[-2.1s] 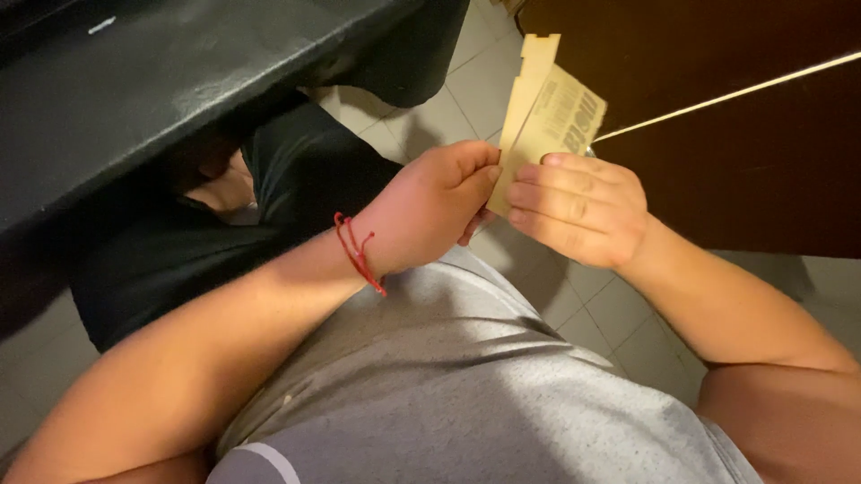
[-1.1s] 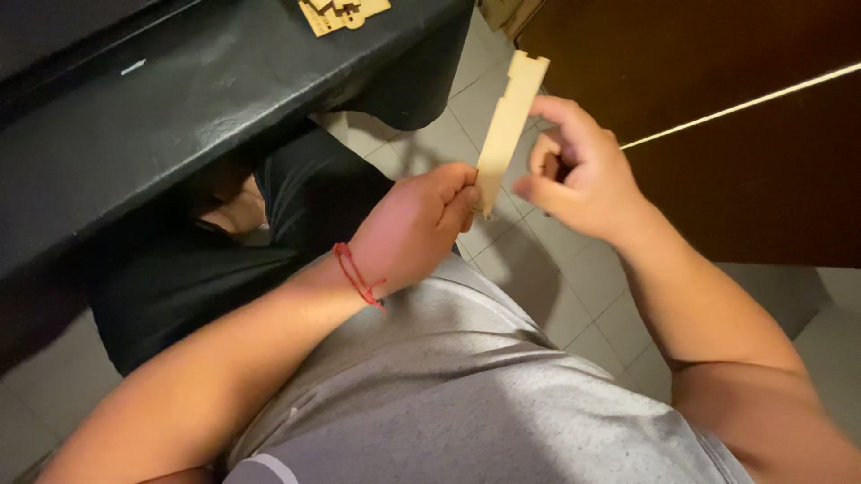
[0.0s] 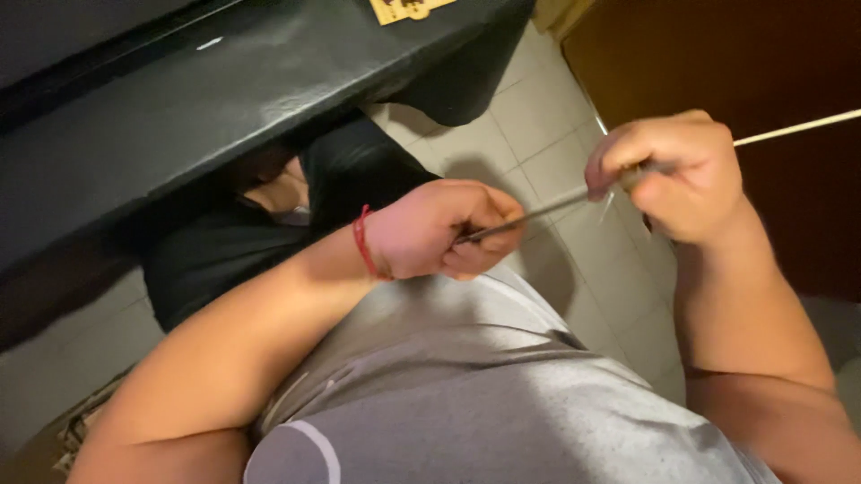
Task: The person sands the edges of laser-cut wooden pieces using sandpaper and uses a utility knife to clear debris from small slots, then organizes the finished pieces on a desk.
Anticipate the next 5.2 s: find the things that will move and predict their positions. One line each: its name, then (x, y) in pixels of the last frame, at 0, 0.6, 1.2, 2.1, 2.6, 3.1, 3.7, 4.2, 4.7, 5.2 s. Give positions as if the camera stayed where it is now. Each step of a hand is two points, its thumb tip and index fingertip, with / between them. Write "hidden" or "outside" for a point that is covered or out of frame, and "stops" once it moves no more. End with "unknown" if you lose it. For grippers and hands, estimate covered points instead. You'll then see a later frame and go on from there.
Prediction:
long notched wooden strip with ring tab: (552, 207) (615, 149) (584, 142) (615, 133) (564, 105) (548, 56) (203, 192) outside outside outside
folded piece of sandpaper: (638, 199) (658, 205) (626, 202) (627, 223) (568, 241) (531, 246) (446, 221) hidden hidden hidden
left hand: (493, 235)/(478, 237) (485, 176)/(531, 103) (553, 162)/(546, 98) (522, 156)/(455, 171) (454, 80)/(503, 114) (515, 156)/(500, 124) (117, 225)/(104, 210) outside outside outside
right hand: (636, 178)/(611, 177) (695, 141)/(666, 150) (666, 129)/(632, 150) (685, 162)/(628, 190) (617, 173)/(576, 231) (541, 166)/(527, 221) (390, 193)/(412, 217) (374, 172)/(383, 184) (364, 193)/(374, 202) (350, 188)/(356, 197)

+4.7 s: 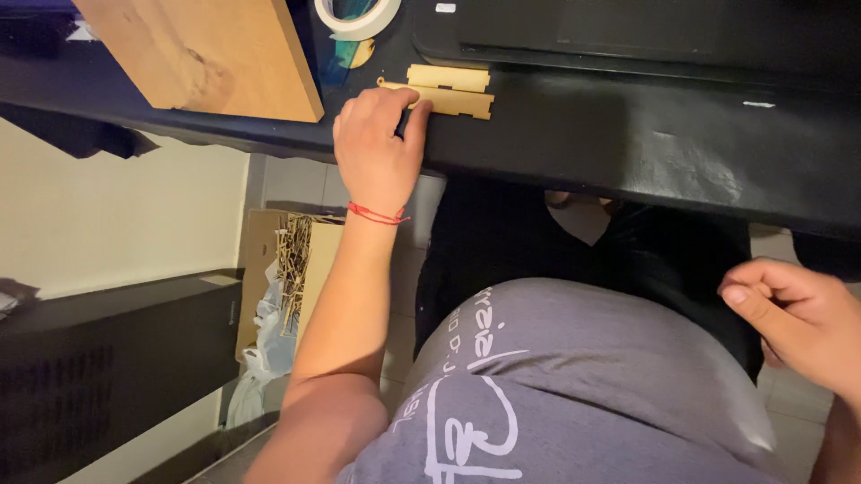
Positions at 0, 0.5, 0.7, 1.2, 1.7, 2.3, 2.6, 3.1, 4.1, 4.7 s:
long notched wooden strip with ring tab: (437, 101) (436, 98) (442, 97) (463, 116) (507, 88) (510, 100) (501, 99) (534, 106) (535, 141) (535, 141)
short notched wooden piece: (448, 78) (446, 75) (451, 75) (470, 100) (489, 93) stops
left hand: (422, 103)/(417, 104) (433, 116)/(404, 76) (437, 114)/(408, 81) (442, 138)/(402, 91) (443, 111)/(425, 67) (444, 111)/(430, 66) (441, 116)/(427, 74) (477, 120)/(475, 92) (443, 148)/(454, 125) (609, 201)/(631, 199)
right hand: (730, 289)/(727, 302) (718, 273)/(712, 283) (718, 270)/(711, 276) (705, 296)/(695, 285) (720, 282)/(709, 274) (687, 296)/(676, 286) (696, 293)/(687, 283) (736, 304)/(726, 294) outside outside

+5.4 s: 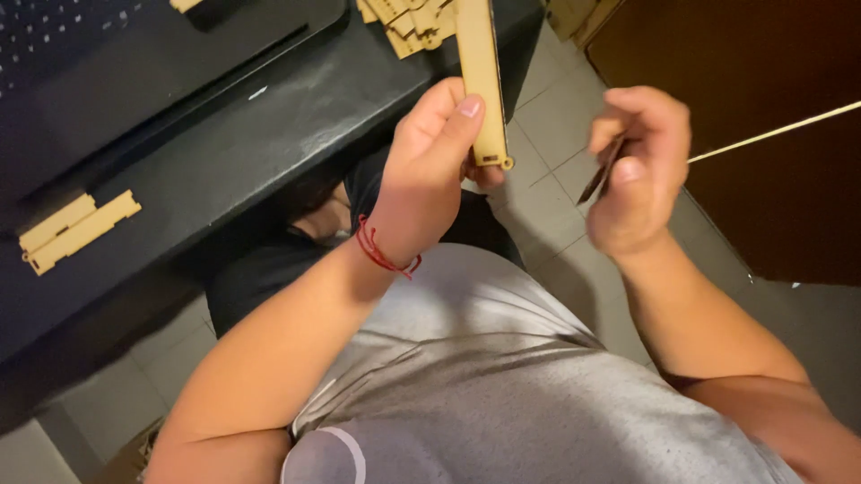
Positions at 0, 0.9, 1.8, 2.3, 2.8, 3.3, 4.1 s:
long notched wooden strip with ring tab: (482, 78) (557, 162) (532, 160) (519, 156) (518, 147) (519, 153) (537, 150)
folded piece of sandpaper: (601, 171) (601, 172) (550, 158) (518, 138) (527, 133) (521, 130) (565, 130)
left hand: (478, 101)/(487, 126) (536, 162)/(501, 192) (527, 160)/(519, 194) (519, 155)/(508, 199) (513, 152)/(510, 181) (514, 155)/(511, 167) (528, 154)/(529, 163)
right hand: (623, 159)/(610, 103) (559, 165)/(556, 161) (572, 149)/(534, 141) (553, 163)/(518, 145) (553, 146)/(522, 135) (552, 154)/(523, 142) (566, 162)/(550, 147)

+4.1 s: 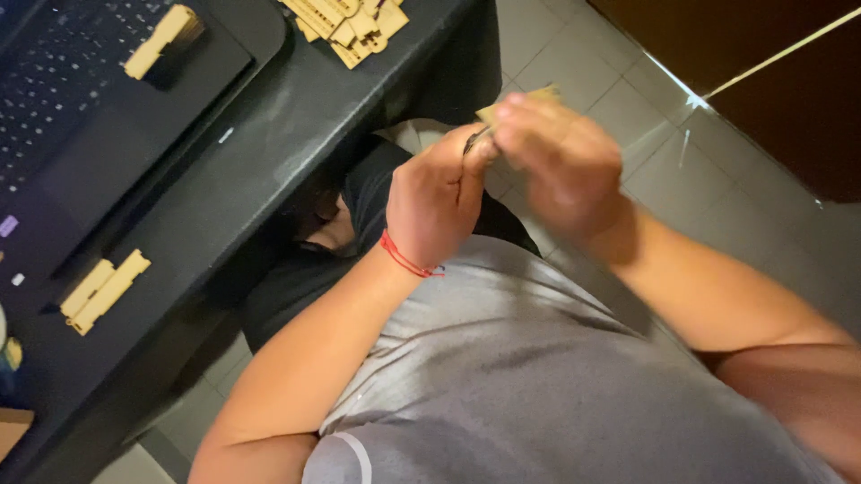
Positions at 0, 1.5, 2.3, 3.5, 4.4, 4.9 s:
long notched wooden strip with ring tab: (495, 132) (525, 116) (525, 112) (487, 93) (515, 156) (516, 78)
folded piece of sandpaper: (521, 104) (562, 81) (561, 83) hidden (608, 236) (563, 236)
left hand: (481, 139)/(492, 145) (493, 137)/(517, 139) (494, 141)/(510, 158) (434, 124)/(464, 116) (446, 116)/(483, 78) (546, 166)/(469, 4)
right hand: (527, 137)/(510, 124) (549, 122)/(532, 108) (512, 130)/(495, 112) (603, 104)/(573, 77) (558, 195)/(560, 208) (531, 145)/(538, 168)

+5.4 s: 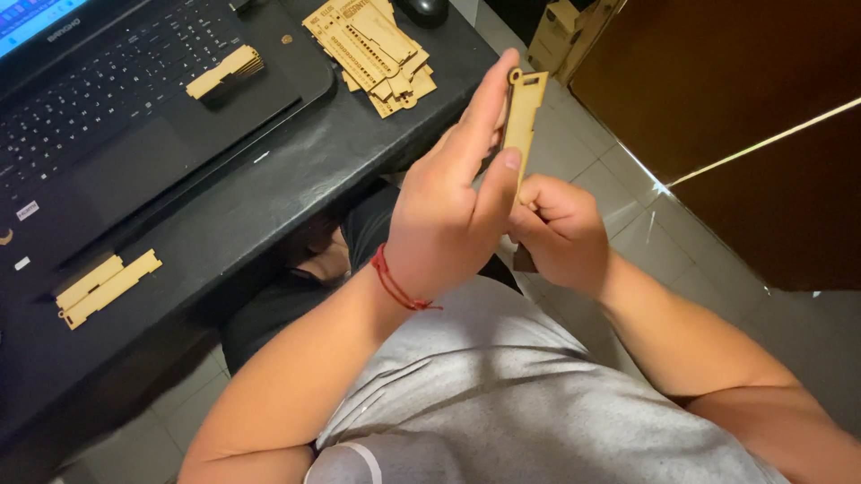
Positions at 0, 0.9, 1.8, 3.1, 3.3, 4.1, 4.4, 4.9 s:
long notched wooden strip with ring tab: (521, 137) (519, 172) (469, 144) (464, 153) (468, 155) (463, 164) (463, 166) (472, 157)
folded piece of sandpaper: (526, 257) (594, 227) (557, 216) (484, 144) (490, 173) (456, 142) (455, 143) (463, 133)
left hand: (507, 154)/(509, 68) (477, 187)/(470, 179) (467, 151)/(451, 155) (467, 164)/(455, 168) (473, 166)/(458, 168) (468, 178)/(467, 174) (466, 178)/(467, 162) (475, 173)/(474, 173)
right hand: (507, 204)/(525, 228) (567, 184)/(580, 187) (558, 160)/(526, 139) (495, 151)/(469, 131) (496, 154)/(473, 135) (494, 184)/(470, 139) (489, 182)/(475, 139) (494, 159)/(478, 131)

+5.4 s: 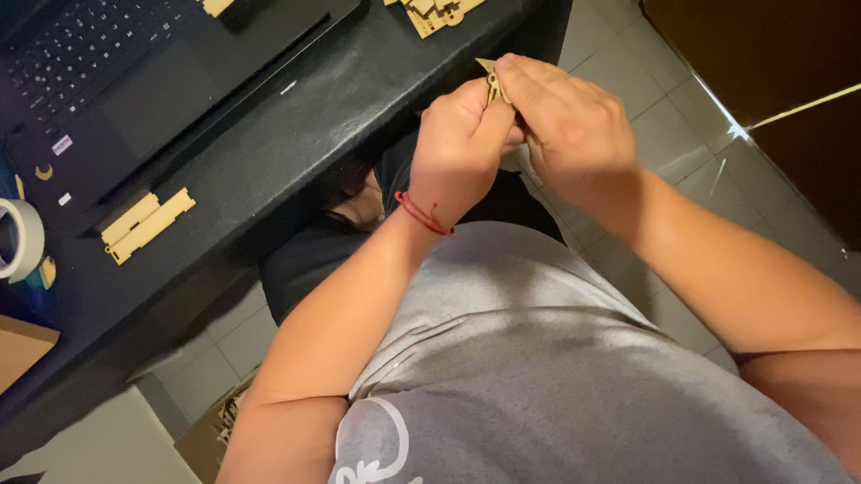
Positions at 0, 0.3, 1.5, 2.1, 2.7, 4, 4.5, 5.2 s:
long notched wooden strip with ring tab: (502, 94) (512, 88) (546, 112) (537, 130) (475, 93) (601, 85) (435, 171) (215, 250)
folded piece of sandpaper: (492, 70) (533, 68) (561, 97) (671, 196) (548, 210) (653, 163) (561, 225) (373, 243)
left hand: (502, 109)/(492, 136) (492, 90)/(517, 104) (520, 112)/(529, 121) (485, 109)/(502, 114) (533, 104)/(508, 47) (508, 161)/(520, 119) (346, 190)/(374, 171) (156, 297)/(167, 277)
right hand: (527, 105)/(504, 65) (580, 109)/(542, 65) (598, 118)/(567, 92) (638, 135)/(597, 149) (518, 163)/(508, 182) outside/(680, 74) (493, 156)/(523, 189) (277, 224)/(275, 226)

